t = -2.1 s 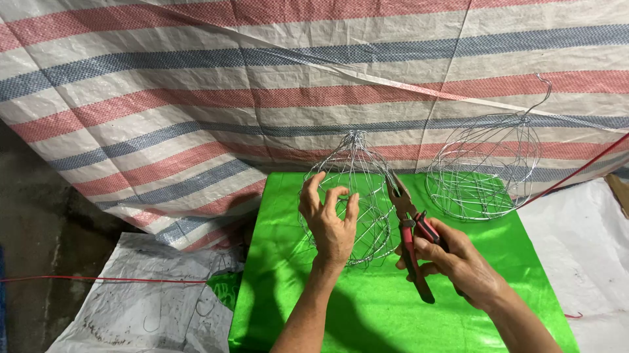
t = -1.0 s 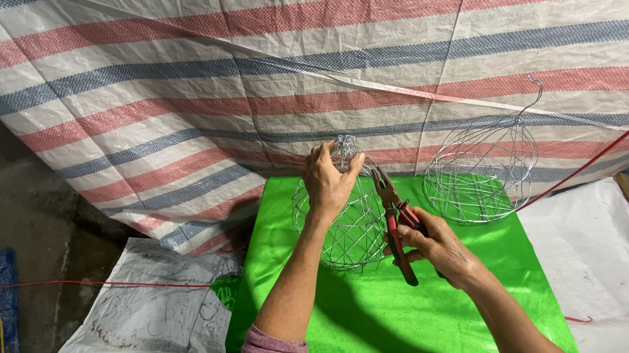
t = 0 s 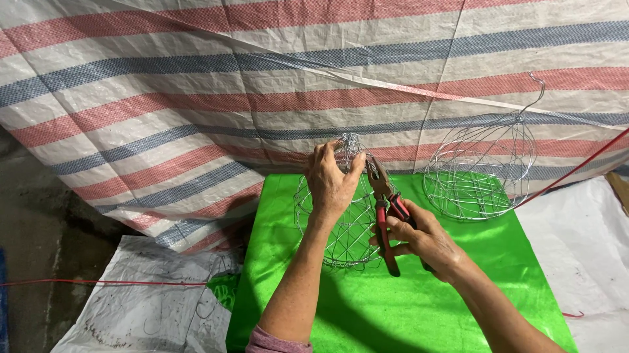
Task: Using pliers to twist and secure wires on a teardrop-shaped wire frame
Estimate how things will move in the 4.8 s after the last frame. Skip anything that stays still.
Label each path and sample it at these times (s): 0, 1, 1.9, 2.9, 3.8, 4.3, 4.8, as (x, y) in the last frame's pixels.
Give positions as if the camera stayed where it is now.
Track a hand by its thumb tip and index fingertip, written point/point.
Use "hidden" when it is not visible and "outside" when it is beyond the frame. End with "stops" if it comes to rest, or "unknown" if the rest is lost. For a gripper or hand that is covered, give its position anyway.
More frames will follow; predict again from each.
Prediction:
red and black pliers: (387, 204) (382, 208) (385, 210) (406, 258) (411, 238) (406, 230) (406, 227)
left hand: (364, 155)/(339, 143) (370, 150)/(343, 145) (363, 150)/(341, 144) (350, 242)/(346, 235) (369, 219)/(333, 197) (369, 221)/(335, 197) (365, 227)/(346, 219)
right hand: (387, 218)/(384, 216) (378, 218)/(367, 217) (385, 221)/(378, 225) (411, 275)/(400, 267) (419, 263)/(426, 261) (413, 252)/(422, 248) (418, 242)/(419, 237)

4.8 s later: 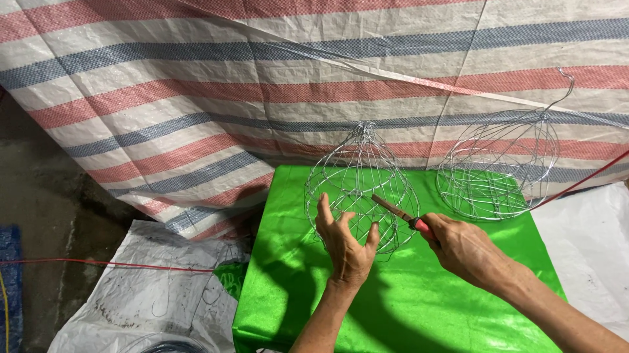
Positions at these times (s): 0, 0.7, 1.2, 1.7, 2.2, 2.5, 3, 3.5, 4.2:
red and black pliers: (417, 224) (419, 230) (414, 231) (413, 230) (420, 249) (405, 253) (393, 248) (394, 245) (395, 243)
left hand: (375, 222)/(356, 213) (373, 222)/(367, 228) (372, 223)/(367, 233) (371, 223)/(366, 231) (374, 210)/(365, 207) (380, 193)/(366, 183) (368, 191)/(380, 175) (372, 191)/(376, 181) (371, 191)/(374, 183)
right hand: (429, 240)/(429, 234) (426, 241)/(432, 242) (420, 245)/(429, 245) (417, 235)/(425, 233) (418, 269)/(409, 265) (402, 271)/(394, 270) (389, 262)/(379, 259) (390, 261)/(383, 258) (392, 256)/(387, 260)

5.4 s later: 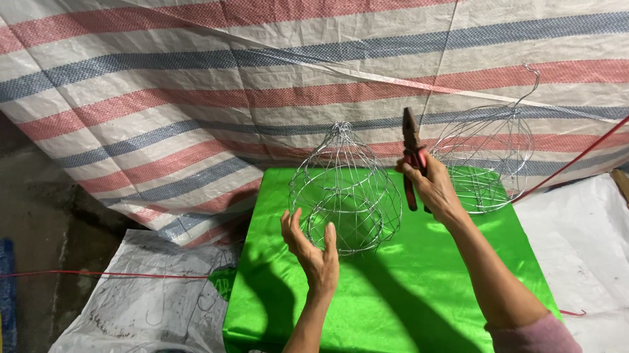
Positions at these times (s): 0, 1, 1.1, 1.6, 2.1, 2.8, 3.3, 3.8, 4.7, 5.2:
red and black pliers: (415, 157) (406, 218) (405, 223) (420, 249) (396, 281) (382, 277) (378, 271) (379, 268) (376, 269) (378, 276)
teardrop wire frame without hook: (345, 191) (347, 220) (348, 221) (351, 213) stops
left hand: (334, 224)/(301, 208) (300, 204)/(303, 208) (304, 201)/(305, 214) (310, 220)/(304, 212) (349, 253)/(343, 247) (343, 248)/(347, 236) (345, 244)/(351, 244) (345, 240)/(349, 242) (347, 238)/(350, 241) (340, 235)/(345, 242)
right hand: (397, 165)/(401, 167) (398, 232)/(390, 221) (393, 238)/(387, 226) (415, 268)/(409, 258) (402, 299)/(386, 292) (395, 293)/(381, 288) (391, 287)/(377, 282) (392, 280)/(383, 278) (385, 282)/(380, 284) (389, 291)/(379, 291)

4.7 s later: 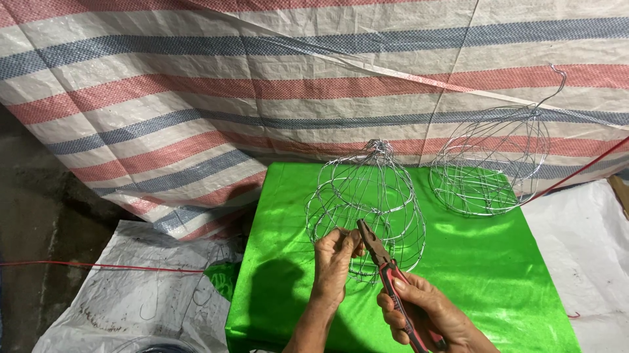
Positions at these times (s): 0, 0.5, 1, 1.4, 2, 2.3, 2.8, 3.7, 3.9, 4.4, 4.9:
red and black pliers: (388, 269) (391, 277) (375, 266) (373, 262) (373, 266) (388, 280) (421, 277) (412, 264) (409, 264) (405, 262) (406, 259)
right hand: (398, 283)/(392, 285) (403, 292)/(391, 292) (389, 279)/(375, 278) (388, 272)/(367, 271) (379, 277)/(368, 277) (394, 295)/(379, 296) (429, 292)/(416, 293) (426, 280)/(413, 278) (422, 277)/(411, 277) (421, 275)/(406, 275) (417, 271)/(408, 273)

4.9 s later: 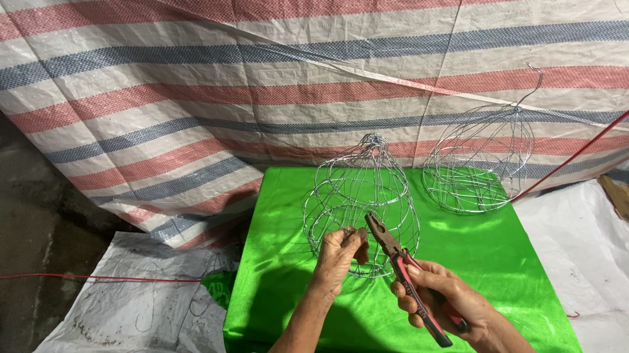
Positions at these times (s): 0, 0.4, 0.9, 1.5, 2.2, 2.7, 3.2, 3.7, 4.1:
red and black pliers: (400, 259) (404, 271) (396, 261) (394, 256) (394, 266) (429, 289) (400, 292) (384, 286) (383, 283)
left hand: (365, 236)/(364, 244) (357, 231)/(367, 240) (353, 232)/(365, 241) (355, 235)/(365, 238) (352, 231)/(365, 233) (351, 251)/(346, 235) (344, 253)/(344, 242) (338, 252)/(337, 240) (332, 246)/(333, 234)
right hand: (411, 270)/(402, 272) (419, 285)/(407, 284) (412, 271)/(400, 272) (412, 265)/(400, 266) (408, 279)/(396, 277) (439, 308)/(423, 303) (410, 311)/(398, 308) (392, 301)/(382, 303) (389, 301)/(379, 303)

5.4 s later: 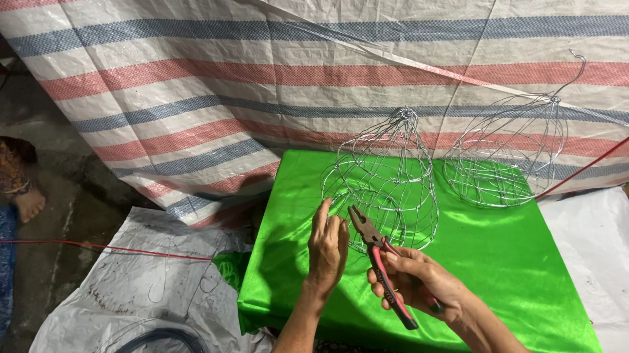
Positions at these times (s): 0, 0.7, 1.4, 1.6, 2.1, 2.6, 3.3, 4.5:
left hand: (347, 223)/(344, 227) (348, 221)/(340, 228) (348, 232)/(322, 211) (349, 232)/(329, 209) (349, 229)/(331, 205) (349, 227)/(332, 206) (356, 231)/(352, 220) (355, 234)/(355, 232)
right hand: (388, 257)/(378, 259) (380, 255)/(372, 259) (379, 259)/(366, 262) (377, 261)/(369, 264) (379, 262)/(369, 264) (380, 256)/(375, 263) (390, 254)/(386, 262) (393, 268)/(386, 271)

